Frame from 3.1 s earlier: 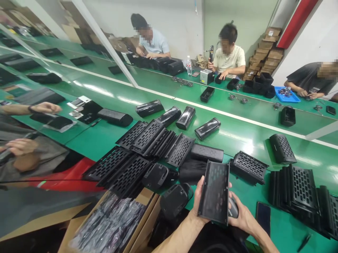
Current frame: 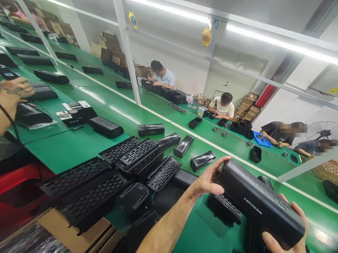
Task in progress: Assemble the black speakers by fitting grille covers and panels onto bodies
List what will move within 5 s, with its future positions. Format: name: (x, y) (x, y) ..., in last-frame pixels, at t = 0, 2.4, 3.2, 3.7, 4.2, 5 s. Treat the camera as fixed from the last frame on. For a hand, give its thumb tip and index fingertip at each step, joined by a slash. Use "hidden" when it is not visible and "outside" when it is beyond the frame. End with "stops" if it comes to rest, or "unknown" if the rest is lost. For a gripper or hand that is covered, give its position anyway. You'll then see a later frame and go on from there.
black speaker body: (259, 204) (236, 206) (228, 215) (223, 218) (216, 237) (218, 251)
black slotted grille cover: (252, 214) (234, 222) (226, 231) (220, 232) (216, 244) (218, 248)
left hand: (223, 194)/(231, 158) (225, 207)/(220, 174) (212, 213)/(214, 181) (207, 207)/(208, 183) (204, 208)/(204, 201) (202, 233)/(203, 210)
right hand: (264, 226)/(291, 200) (242, 218)/(248, 187) (253, 241)/(257, 212) (243, 236)/(248, 214) (239, 241)/(241, 226) (242, 252)/(242, 239)

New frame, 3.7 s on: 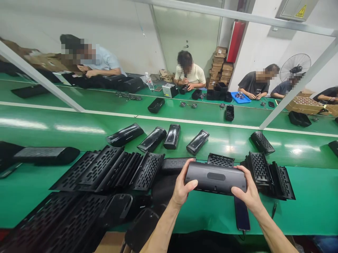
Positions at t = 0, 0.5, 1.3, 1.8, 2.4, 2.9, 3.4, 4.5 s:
black speaker body: (215, 179) (216, 191) (217, 196) (227, 144) (230, 138) stops
black slotted grille cover: (215, 190) (216, 196) (217, 194) (227, 142) (231, 136) stops
black slotted grille cover: (221, 160) (221, 160) (221, 160) (221, 160) (221, 160) (221, 160) (220, 164) (218, 176)
black mesh cloth: hidden hidden (169, 185) (169, 187) (169, 188) (199, 188) (220, 165) (218, 176)
left hand: (194, 180)/(192, 159) (196, 180)/(197, 173) (199, 199)/(198, 180) (185, 184)/(185, 187) (182, 191)/(184, 195) (196, 185)/(195, 184) (211, 160)/(211, 161) (205, 171)/(205, 167)
right hand: (232, 187)/(236, 167) (232, 189)/(233, 177) (237, 195)/(236, 184) (242, 146)/(242, 147) (238, 139)/(238, 140) (201, 184)/(199, 187) (229, 165)/(228, 164) (229, 169)/(229, 168)

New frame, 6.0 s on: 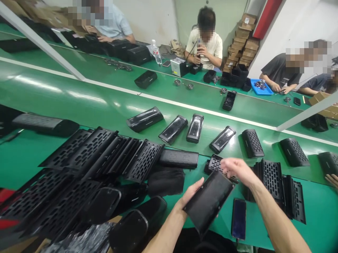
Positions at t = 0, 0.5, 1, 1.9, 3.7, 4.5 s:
black speaker body: (222, 139) (216, 132) (225, 131) (217, 188) (233, 180) (227, 181)
black slotted grille cover: (209, 202) (189, 175) (195, 175) (206, 194) (226, 206) (224, 198)
black mesh cloth: (209, 202) (189, 176) (195, 176) hidden hidden hidden
left hand: (205, 177)/(222, 195) (174, 164)/(199, 162) (178, 171)/(199, 165) (199, 189)/(217, 169) (203, 175)/(209, 139) (203, 189)/(200, 155)
right hand: (224, 159)/(224, 159) (217, 132)/(218, 134) (230, 131)/(229, 131) (224, 193)/(229, 160) (239, 184)/(256, 156) (247, 189)/(255, 168)

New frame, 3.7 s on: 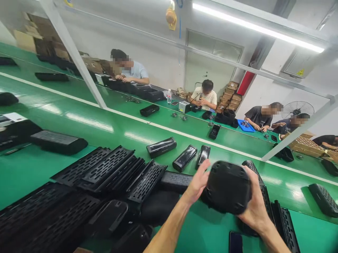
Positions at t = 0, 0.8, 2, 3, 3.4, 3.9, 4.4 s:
black speaker body: (228, 187) (224, 190) (223, 188) (237, 163) stops
black slotted grille cover: (224, 207) (224, 202) (224, 184) (237, 161) stops
black mesh cloth: (161, 206) (161, 206) (161, 206) (189, 211) (216, 197) (218, 192) (218, 197)
left hand: (207, 182)/(210, 160) (206, 196)/(203, 172) (194, 189)/(195, 187) (197, 222)/(194, 227) (208, 189)/(206, 189) (212, 188)/(214, 187) (209, 188)/(206, 186)
right hand: (233, 192)/(241, 166) (239, 199)/(244, 182) (239, 193)/(239, 183) (190, 209)/(189, 212) (223, 188)/(220, 192) (222, 181)/(218, 184) (230, 196)/(232, 198)

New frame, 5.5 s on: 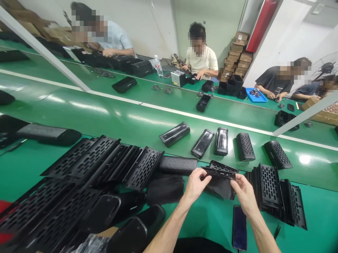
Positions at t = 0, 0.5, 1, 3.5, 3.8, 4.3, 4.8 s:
black speaker body: (221, 141) (221, 141) (221, 141) (262, 178) (248, 196) (223, 192) (224, 188)
black slotted grille cover: (219, 174) (217, 191) (217, 192) (196, 188) (199, 198) (195, 214) (200, 210)
black mesh cloth: (219, 186) (217, 192) (217, 193) (200, 187) (203, 196) hidden hidden
left hand: (209, 177)/(206, 180) (203, 178)/(200, 183) (204, 187)/(207, 183) (189, 175)/(208, 175) (196, 181)/(212, 178) (199, 192)/(217, 166) (205, 184)/(220, 165)
right hand: (230, 179)/(230, 178) (232, 185)/(233, 183) (233, 183)/(234, 183) (266, 180)/(261, 161) (251, 187)/(256, 159) (223, 186)/(230, 152) (220, 182)/(229, 149)

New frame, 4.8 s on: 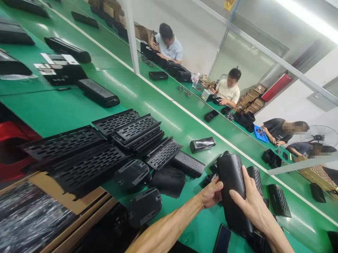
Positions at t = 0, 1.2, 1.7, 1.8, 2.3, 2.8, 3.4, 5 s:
black speaker body: (234, 193) (324, 217) (287, 195) (284, 194) (250, 190) (256, 194) (255, 197) (217, 178)
black slotted grille cover: (222, 197) (270, 211) (254, 197) (252, 196) (232, 199) (236, 206) (236, 211) (210, 194)
left hand: (223, 183)/(232, 175) (245, 184)/(261, 144) (227, 168)/(237, 141) (223, 164)/(234, 141) (228, 202)/(225, 159) (223, 196)/(223, 162) (222, 196)/(224, 167) (195, 182)/(186, 164)

